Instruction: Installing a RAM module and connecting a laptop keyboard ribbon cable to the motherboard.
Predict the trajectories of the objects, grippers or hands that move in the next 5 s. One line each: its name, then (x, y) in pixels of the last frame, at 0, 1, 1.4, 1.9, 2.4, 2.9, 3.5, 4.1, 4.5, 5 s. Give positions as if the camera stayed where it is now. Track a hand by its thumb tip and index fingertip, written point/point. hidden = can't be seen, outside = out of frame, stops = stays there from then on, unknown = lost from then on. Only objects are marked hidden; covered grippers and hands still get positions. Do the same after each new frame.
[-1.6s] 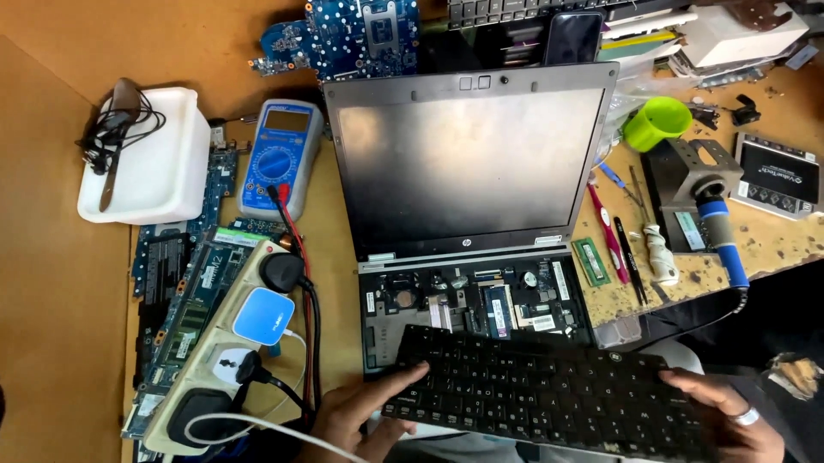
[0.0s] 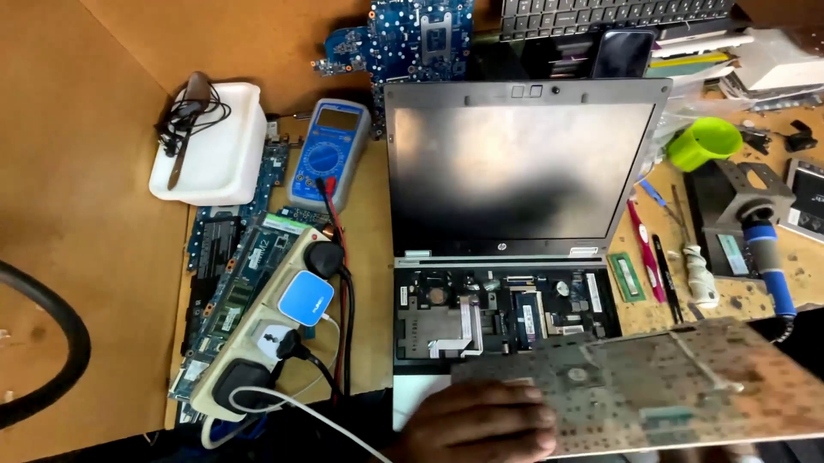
laptop keyboard: (631, 390) (504, 391) (503, 393) (504, 398) (503, 393) (507, 378) (508, 383) stops
black tweezers: (667, 277) (667, 277) (667, 277) (667, 277) (667, 277) (667, 277) (668, 269) (648, 295) (620, 293) (610, 311)
left hand: outside/(554, 442) (510, 450)/(509, 411) (523, 452)/(511, 415) (539, 446)/(537, 356) (575, 422)/(542, 328) (572, 406)/(539, 320) (575, 395)/(540, 318) (577, 388)/(540, 319) (573, 388)/(535, 318) (571, 391)/(537, 324)

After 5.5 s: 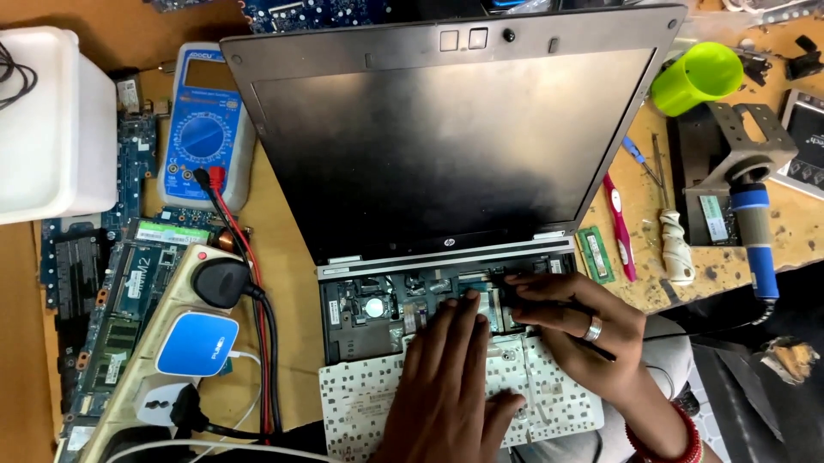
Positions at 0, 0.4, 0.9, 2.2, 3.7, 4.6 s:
black tweezers: (569, 332) (572, 336) (566, 334) (575, 357) (558, 300) (565, 298)
left hand: (527, 397)/(489, 318) (529, 399)/(487, 315) (531, 406)/(489, 315) (504, 396)/(469, 311) (525, 414)/(472, 323) (533, 394)/(492, 310)
right hand: (528, 312)/(515, 317) (531, 327)/(534, 330) (530, 326)/(519, 328) (538, 348)/(525, 345) (511, 295)/(509, 297) (523, 305)/(531, 292)

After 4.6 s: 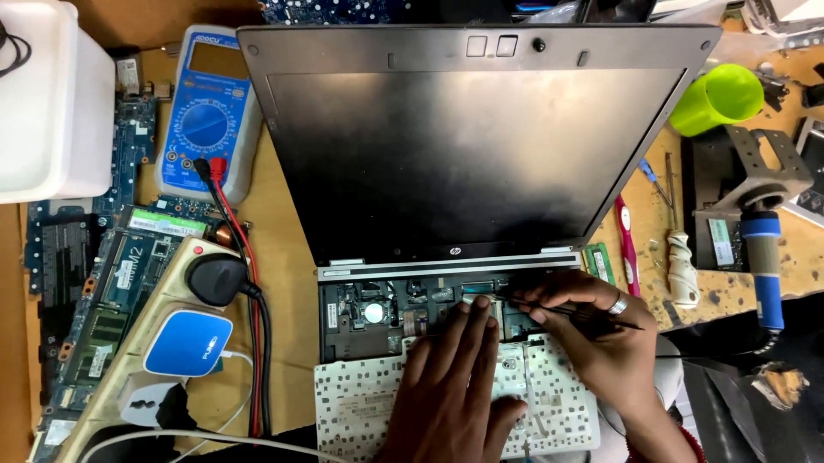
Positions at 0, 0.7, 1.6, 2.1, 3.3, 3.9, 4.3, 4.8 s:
black tweezers: (575, 313) (580, 314) (549, 272) (612, 405) (591, 429) (605, 415) (567, 345) (575, 383)
left hand: (533, 406)/(497, 319) (536, 407)/(496, 316) (541, 407)/(496, 322) (524, 395)/(496, 319) (515, 392)/(500, 322) (518, 396)/(503, 324) (520, 402)/(517, 328) (531, 408)/(523, 354)
right hand: (530, 316)/(541, 304) (532, 317)/(545, 317) (528, 309)/(483, 285) (556, 426)/(545, 382) (536, 449)/(538, 426) (549, 418)/(553, 403) (538, 327)/(532, 317) (530, 362)/(529, 356)

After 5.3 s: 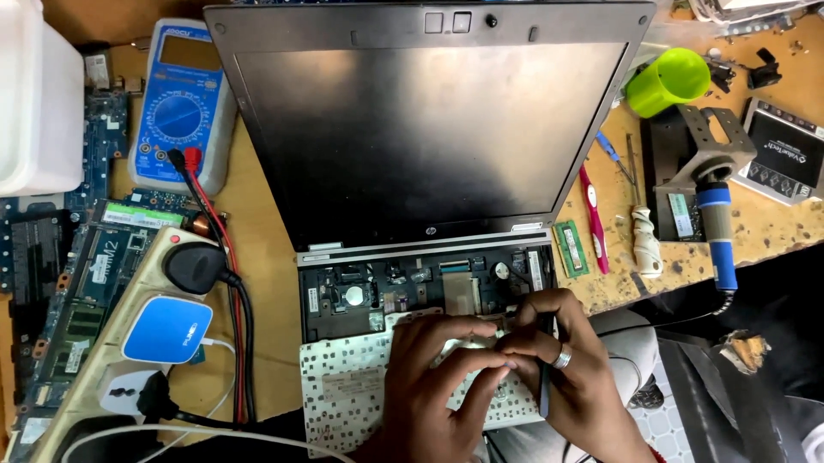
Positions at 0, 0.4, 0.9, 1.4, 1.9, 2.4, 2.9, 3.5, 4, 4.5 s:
black tweezers: (546, 363) (611, 401) (568, 404) (569, 403) (570, 401) (568, 396) (577, 397) (563, 417) (549, 402) (549, 399)
left hand: (508, 359)/(502, 359) (514, 367)/(505, 368) (519, 374)/(490, 390) (514, 374)/(508, 387) (516, 372)/(499, 380) (517, 366)/(511, 350) (510, 371)/(510, 361) (511, 371)/(485, 314) (507, 372)/(483, 310) (513, 377)/(474, 298)
right hand: (512, 350)/(505, 346) (571, 370)/(563, 367) (504, 371)/(511, 362) (508, 371)/(514, 360) (519, 371)/(516, 363) (520, 366)/(509, 359) (550, 368)/(519, 346) (583, 445)/(574, 419) (569, 438)/(569, 413) (560, 426)/(557, 405)

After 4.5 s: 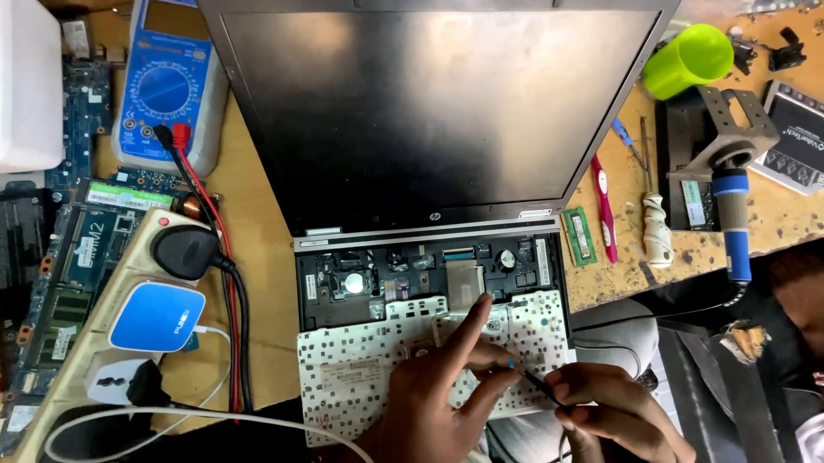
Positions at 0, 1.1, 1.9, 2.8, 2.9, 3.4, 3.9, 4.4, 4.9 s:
black tweezers: (556, 400) (546, 403) (546, 405) (619, 325) (615, 290) (582, 241) (576, 247) (579, 279) (559, 297)
left hand: (519, 377)/(481, 296) (513, 370)/(471, 290) (511, 370)/(471, 287) (521, 393)/(483, 299) (526, 405)/(495, 321) (530, 380)/(508, 297) (523, 355)/(505, 292) (522, 350)/(501, 284) (525, 351)/(498, 283)
right hand: (567, 429)/(565, 408) (543, 437)/(551, 437) (551, 438)/(556, 427) (579, 329)/(590, 322) (575, 298)/(587, 286) (530, 248)/(544, 245) (528, 252)/(542, 248) (524, 272)/(538, 268) (514, 282)/(521, 284)

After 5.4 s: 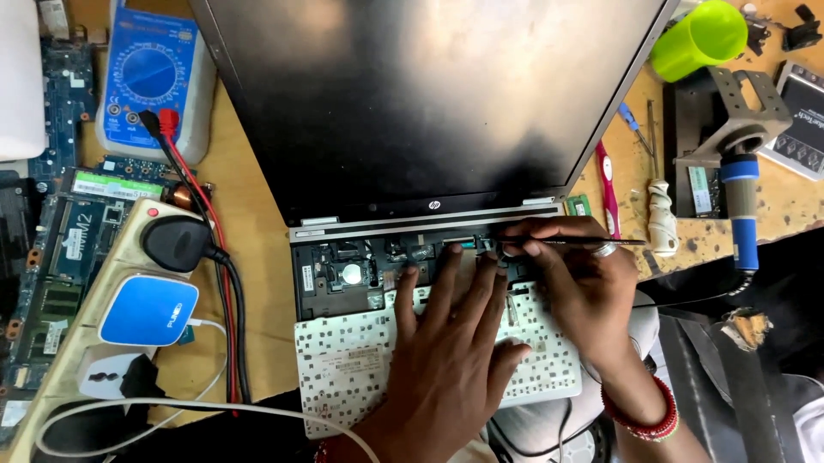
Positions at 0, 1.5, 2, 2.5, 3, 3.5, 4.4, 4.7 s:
black tweezers: (570, 240) (572, 243) (573, 244) (563, 232) (561, 233) (561, 263) (574, 255) (573, 254)
right hand: (530, 243)/(530, 238) (527, 246)/(527, 244) (531, 244)/(535, 238) (523, 239)/(532, 232) (518, 243)/(526, 234) (516, 257)/(520, 251) (526, 253)/(538, 244) (523, 252)/(531, 244)

